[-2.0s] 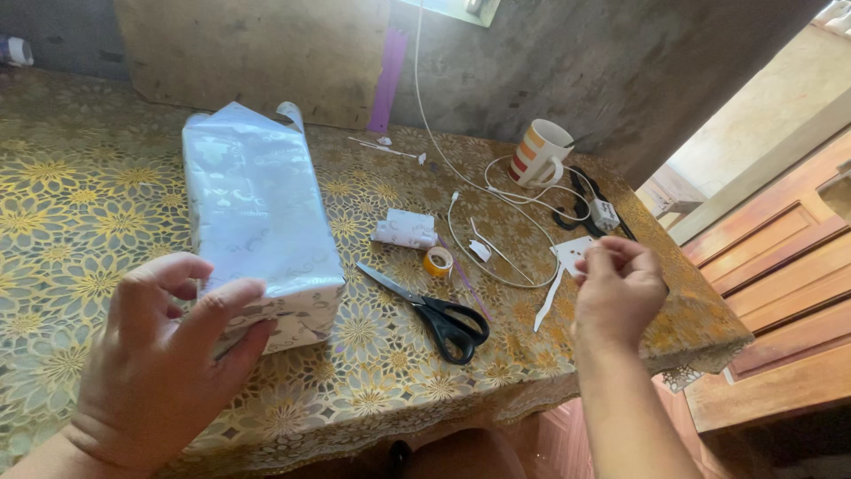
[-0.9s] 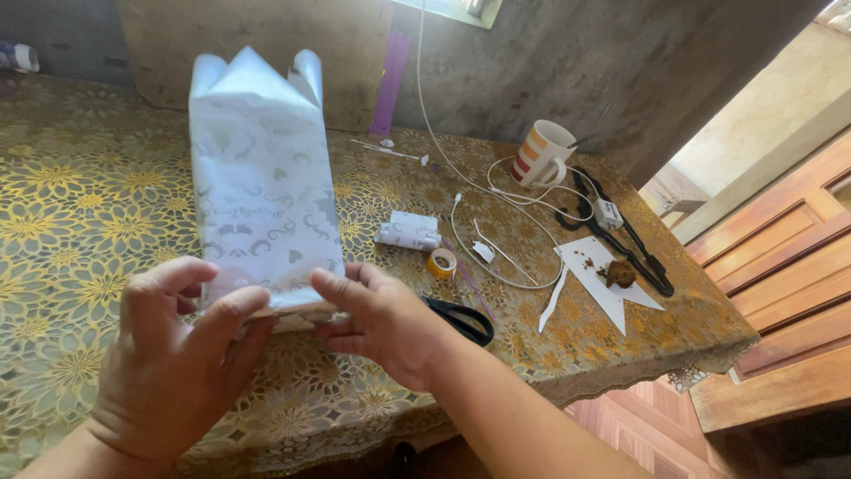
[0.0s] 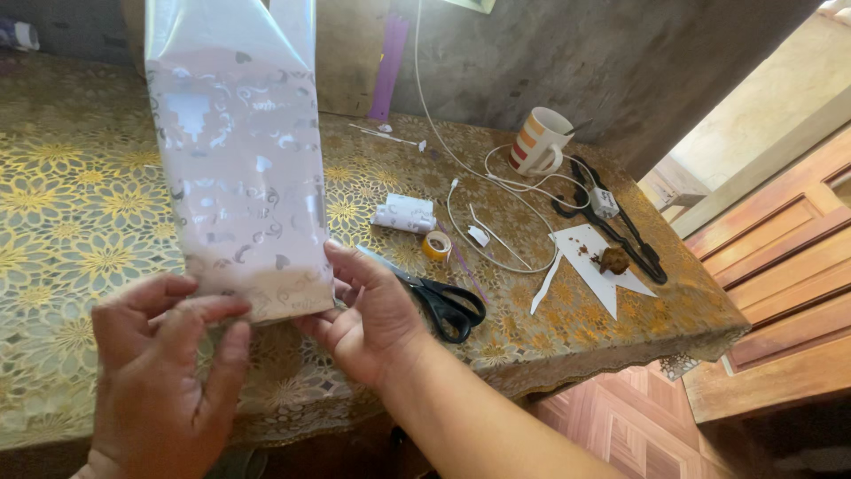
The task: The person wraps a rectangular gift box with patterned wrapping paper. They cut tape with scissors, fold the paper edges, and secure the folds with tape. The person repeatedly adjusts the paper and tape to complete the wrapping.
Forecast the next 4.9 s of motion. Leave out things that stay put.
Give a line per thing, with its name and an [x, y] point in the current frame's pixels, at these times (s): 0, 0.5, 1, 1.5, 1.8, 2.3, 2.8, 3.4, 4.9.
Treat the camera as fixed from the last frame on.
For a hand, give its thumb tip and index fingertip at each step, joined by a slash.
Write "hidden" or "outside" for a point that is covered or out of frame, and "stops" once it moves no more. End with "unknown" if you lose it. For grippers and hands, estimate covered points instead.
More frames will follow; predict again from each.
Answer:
gift box in white patterned wrapping paper: [243, 173] [242, 177] [252, 184] [221, 208] [226, 215] [211, 199] [214, 183] stops
small yellow tape roll: [436, 246] [436, 246] [436, 246] [436, 246] [436, 246] [436, 246] [436, 251] [435, 256] [394, 323]
small rolled scrap of wrapping paper: [404, 214] [404, 214] [404, 214] [404, 214] [404, 214] [404, 214] [404, 214] [404, 214] [381, 348]
left hand: [242, 333]/[233, 310] [204, 304]/[187, 292] [215, 340]/[207, 316] [226, 376]/[209, 326] [251, 386]/[224, 282] [249, 361]/[256, 308] [243, 337]/[239, 301] [58, 289]/[53, 275] [366, 394]/[355, 326]
right hand: [336, 247]/[314, 252] [339, 263]/[320, 261] [352, 258]/[321, 268] [319, 287]/[311, 280] [349, 270]/[330, 255] [333, 229]/[274, 231] [387, 232]/[389, 208] [433, 269]/[435, 257] [392, 300]/[394, 319]

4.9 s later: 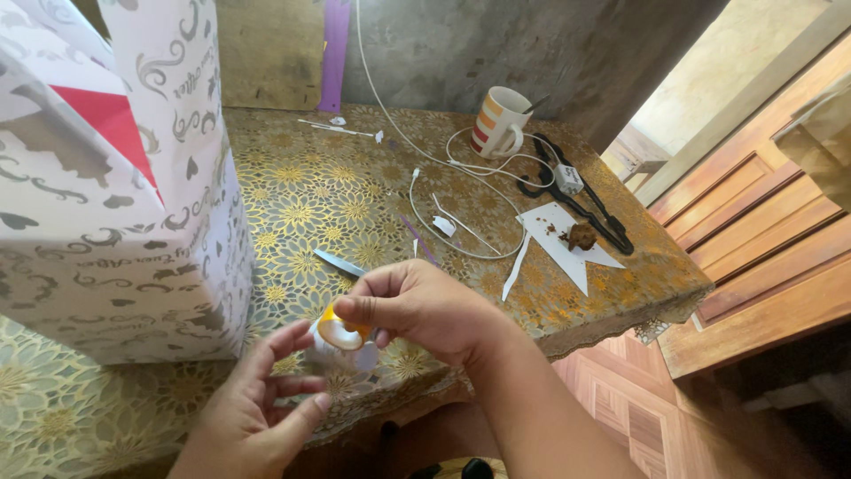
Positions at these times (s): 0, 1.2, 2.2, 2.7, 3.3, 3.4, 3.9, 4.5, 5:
small yellow tape roll: [342, 329] [435, 250] [413, 290] [404, 307] [378, 315] [372, 317] [347, 367] [314, 406] [321, 408]
small rolled scrap of wrapping paper: [339, 354] [337, 393] [363, 216] stops
left hand: [330, 402]/[316, 331] [332, 400]/[321, 381] [376, 296]/[381, 301] [371, 310]/[369, 316] [340, 312]/[351, 323] [338, 313]/[350, 322] [332, 347]/[324, 353] [313, 387]/[317, 371] [312, 387]/[315, 380]
right hand: [341, 304]/[348, 322] [460, 213]/[434, 242] [439, 262]/[411, 275] [421, 299]/[418, 294] [382, 315]/[384, 318] [372, 315]/[384, 322] [333, 361]/[364, 389] [314, 418]/[313, 441] [318, 414]/[311, 436]

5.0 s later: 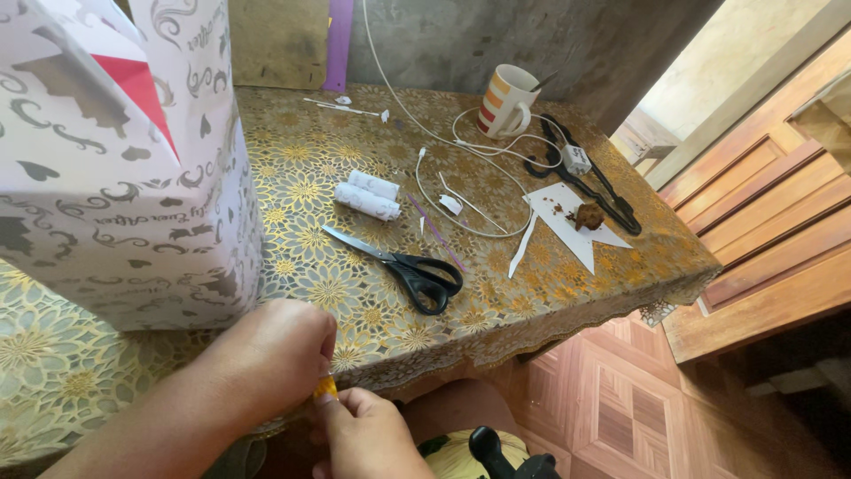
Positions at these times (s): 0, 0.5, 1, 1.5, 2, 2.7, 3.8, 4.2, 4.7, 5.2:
small yellow tape roll: [326, 389] [326, 393] [324, 411] [337, 401] [331, 415] [330, 411] [329, 414] [331, 410] [329, 413] [347, 445]
black-handled scissors: [403, 267] [403, 267] [403, 267] [403, 267] [401, 267] [413, 259] [411, 385] [404, 382] [401, 383] [415, 392]
left hand: [317, 367]/[319, 360] [302, 345]/[306, 329] [321, 370]/[298, 356] [327, 414]/[326, 418] [329, 408]/[328, 417] [332, 401]/[327, 420] [331, 409]/[327, 418] [332, 408]/[322, 415] [332, 406]/[326, 418] [347, 433]/[337, 441]
right hand: [322, 394]/[316, 416] [327, 404]/[319, 419] [331, 412]/[320, 424] [331, 446]/[327, 409] [428, 285]/[417, 265] [437, 295]/[429, 282] [451, 422]/[449, 390] [447, 414]/[444, 385] [443, 413]/[440, 384] [461, 419]/[454, 386]

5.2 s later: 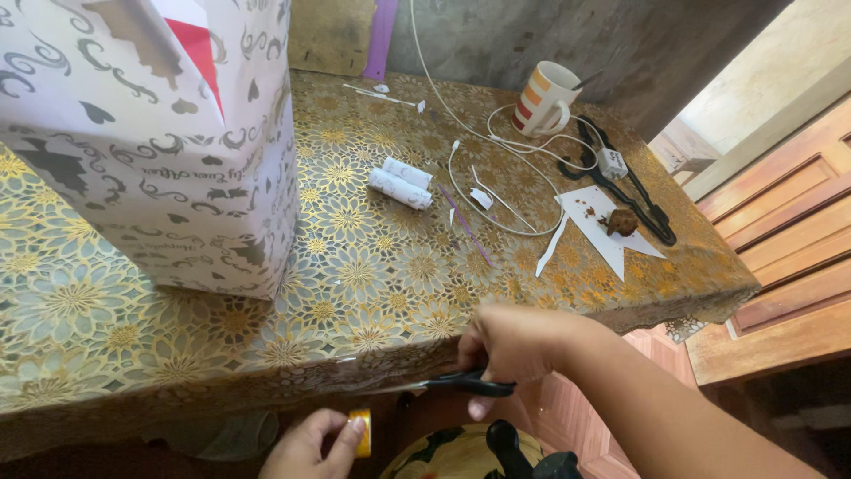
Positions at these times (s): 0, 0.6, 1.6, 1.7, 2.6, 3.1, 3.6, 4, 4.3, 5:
small yellow tape roll: [360, 431] [384, 439] [381, 425] [379, 433] [389, 385] stops
black-handled scissors: [436, 383] [444, 258] [451, 253] stops
left hand: [361, 419]/[350, 426] [385, 457]/[370, 446] [391, 448]/[369, 436] [394, 459]/[369, 424] [404, 400]/[393, 396] [407, 396]/[396, 390] [404, 394]/[397, 391] [400, 393]/[397, 393] [397, 400]/[398, 389] [396, 399]/[393, 390]
right hand: [481, 415]/[474, 382] [468, 289]/[460, 268] [400, 418]/[402, 415] [405, 417]/[403, 414] [392, 338]/[393, 334] [392, 338]/[395, 334] [389, 338]/[389, 331] [378, 347]/[389, 322] [375, 348]/[387, 311] [482, 285]/[483, 261]

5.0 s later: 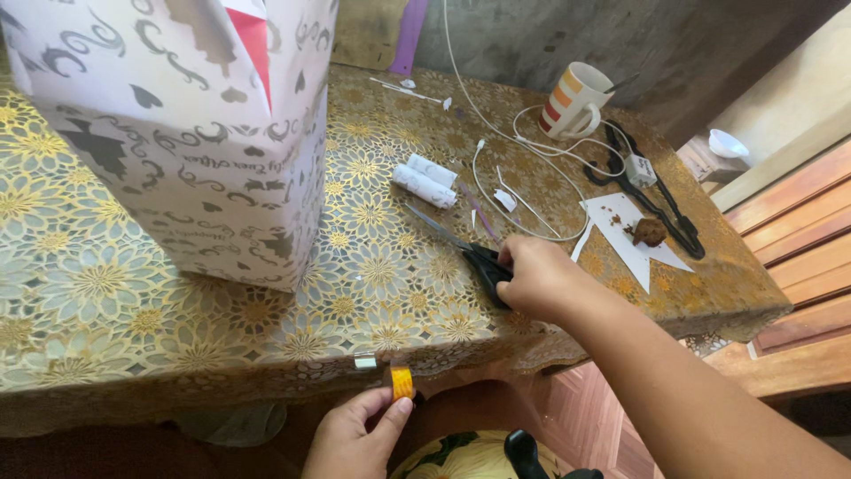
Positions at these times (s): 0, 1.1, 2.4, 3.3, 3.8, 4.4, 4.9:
small yellow tape roll: [402, 383] [401, 379] [400, 393] [400, 390] [398, 391] [406, 405] [412, 401]
black-handled scissors: [476, 255] [514, 351] [481, 371] [477, 371] [474, 374] [523, 325] [490, 252]
left hand: [409, 400]/[405, 389] [405, 397]/[406, 389] [403, 395]/[402, 407] [407, 397]/[404, 411] [406, 397]/[404, 412] [410, 422]/[411, 419] [417, 419]/[417, 413]
right hand: [504, 288]/[506, 263] [558, 390]/[536, 368] [516, 416]/[512, 385] [511, 414]/[507, 387] [511, 416]/[508, 388] [565, 367]/[543, 346] [473, 336]/[464, 324]

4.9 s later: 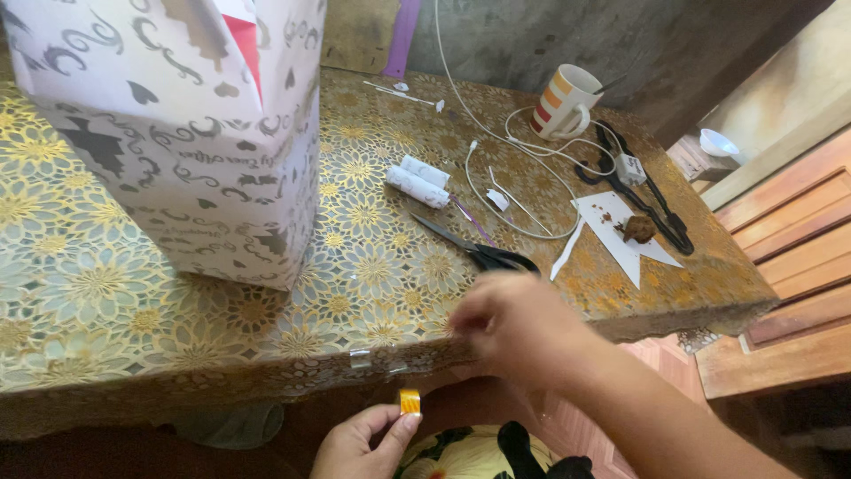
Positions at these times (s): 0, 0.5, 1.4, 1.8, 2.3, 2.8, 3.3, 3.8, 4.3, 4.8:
small yellow tape roll: [410, 402] [426, 400] [436, 388] [428, 378] [426, 379] stops
black-handled scissors: [479, 253] [479, 253] [479, 253] [479, 253] [479, 253] [476, 254] [482, 259] [558, 347] [521, 364] [502, 361]
left hand: [414, 419]/[414, 413] [432, 422]/[430, 410] [439, 377]/[429, 407] [441, 385]/[428, 402] [440, 391]/[428, 395] [433, 402]/[428, 395] [427, 410]/[427, 395] stops
right hand: [467, 335]/[459, 323] [438, 397]/[437, 388] [430, 332]/[431, 326] [430, 328]/[427, 322] [424, 327]/[443, 297] [498, 281]/[490, 260] [515, 283]/[508, 268] [607, 389]/[574, 357] [559, 406]/[549, 379] [542, 401]/[535, 375]

